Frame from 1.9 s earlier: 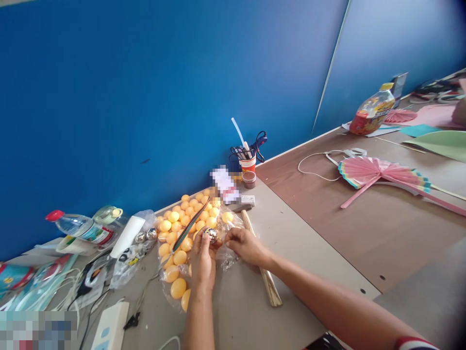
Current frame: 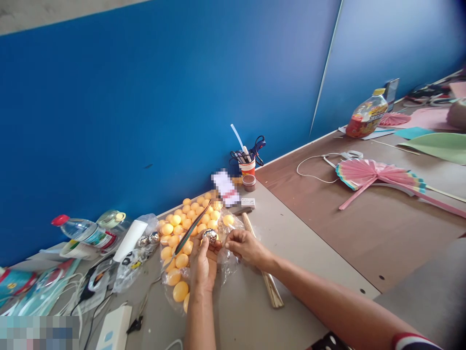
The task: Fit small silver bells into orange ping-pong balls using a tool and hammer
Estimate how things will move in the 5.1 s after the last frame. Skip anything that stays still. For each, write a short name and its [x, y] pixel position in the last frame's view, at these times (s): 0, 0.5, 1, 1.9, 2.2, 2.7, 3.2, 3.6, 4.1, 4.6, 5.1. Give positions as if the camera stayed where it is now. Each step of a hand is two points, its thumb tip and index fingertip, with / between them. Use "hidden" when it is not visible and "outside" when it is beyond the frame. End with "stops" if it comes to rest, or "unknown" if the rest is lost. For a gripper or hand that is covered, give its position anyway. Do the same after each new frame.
shiny silver-studded ball: [210, 236] [211, 236] [214, 234] [220, 234] [221, 235] [222, 236] [222, 234] [209, 235] stops
left hand: [209, 234]/[208, 233] [212, 235]/[208, 228] [214, 234]/[210, 227] [220, 235]/[219, 230] [221, 235]/[219, 231] [221, 236]/[220, 230] [220, 234]/[219, 230] [207, 234]/[208, 234] stops
right hand: [223, 245]/[228, 246] [226, 240]/[229, 236] [226, 239]/[230, 237] [225, 240]/[229, 241] [226, 241]/[229, 240] [226, 239]/[231, 239] [229, 236]/[232, 237] [238, 260]/[233, 260] [243, 263]/[237, 261] stops

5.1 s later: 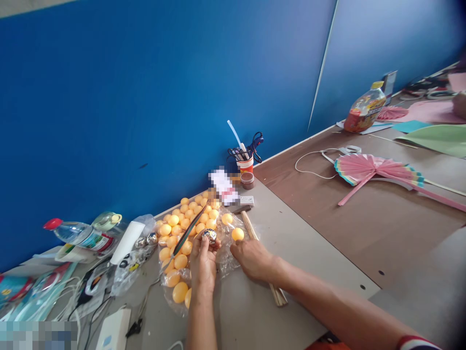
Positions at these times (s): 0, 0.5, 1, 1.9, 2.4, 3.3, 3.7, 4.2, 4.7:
shiny silver-studded ball: [209, 236] [209, 234] [209, 237] [214, 236] [219, 234] [220, 234] [220, 236] [214, 235] [203, 235]
left hand: [208, 233]/[208, 233] [207, 233]/[207, 232] [207, 232]/[207, 232] [213, 232]/[214, 231] [219, 233]/[220, 232] [219, 234]/[219, 231] [220, 234]/[219, 230] [212, 233]/[212, 233] [201, 233]/[202, 235]
right hand: [242, 260]/[235, 257] [235, 255]/[222, 260] [231, 237]/[229, 236] [224, 239]/[228, 237] [223, 239]/[228, 239] [224, 238]/[230, 239] [224, 238]/[230, 239] [224, 237]/[229, 239] [225, 263]/[222, 265]

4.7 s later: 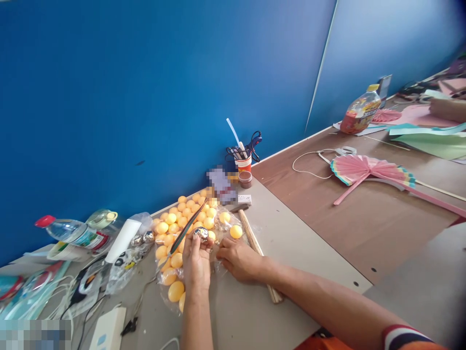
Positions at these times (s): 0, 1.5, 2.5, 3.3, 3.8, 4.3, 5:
right hand: [223, 262]/[220, 264] [222, 198]/[218, 184] [222, 198]/[219, 186] [218, 201]/[215, 186] [227, 191]/[223, 189] [227, 196]/[221, 192] [224, 195]/[221, 190]

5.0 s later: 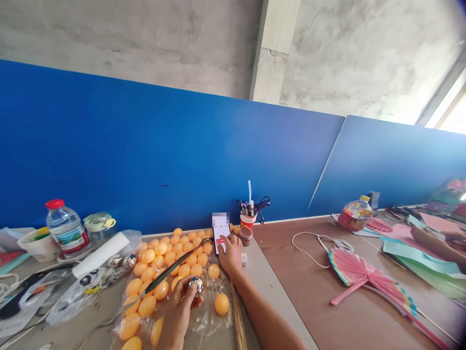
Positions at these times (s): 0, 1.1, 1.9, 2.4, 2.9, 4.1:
shiny silver-studded ball: [195, 286] [172, 278] [178, 279] [182, 277] [186, 277] [197, 281]
left hand: [195, 278]/[194, 278] [168, 275]/[171, 275] [172, 273]/[177, 277] [179, 272]/[181, 276] [186, 274]/[183, 266] [198, 281]/[194, 266]
right hand: [221, 243]/[220, 236] [202, 287]/[196, 291] [201, 303]/[197, 306] [205, 301]/[201, 309] [206, 302]/[200, 306] [204, 286]/[205, 284]

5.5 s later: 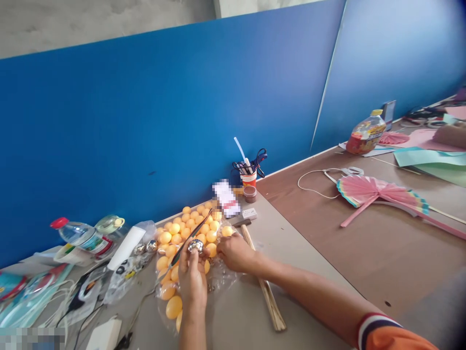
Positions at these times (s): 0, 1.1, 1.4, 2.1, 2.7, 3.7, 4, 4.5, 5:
shiny silver-studded ball: [195, 247] [204, 244] [203, 244] [206, 243] [208, 244] [201, 245] [204, 246] stops
left hand: [195, 245]/[190, 237] [205, 245]/[197, 233] [205, 246]/[197, 233] [207, 245]/[201, 234] [210, 245]/[205, 236] [203, 246]/[198, 235] [207, 245]/[200, 235] [209, 247]/[200, 235] unknown
right hand: [222, 253]/[221, 258] [219, 244]/[218, 239] [217, 245]/[215, 243] [215, 249]/[213, 247] [215, 249]/[216, 249] [224, 254]/[221, 253] [225, 261]/[222, 261] [226, 259]/[223, 260] [222, 246]/[214, 250]

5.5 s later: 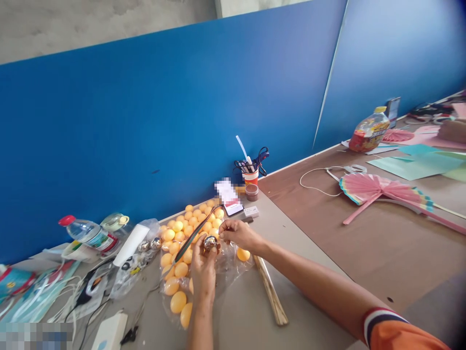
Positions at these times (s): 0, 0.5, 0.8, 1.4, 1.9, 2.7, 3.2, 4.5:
right hand: [221, 237]/[221, 237] [220, 242]/[218, 241] [218, 244]/[219, 242] [217, 244]/[222, 240] [217, 244]/[222, 240] [221, 244]/[223, 240] [228, 252]/[224, 250] [217, 245]/[217, 244]

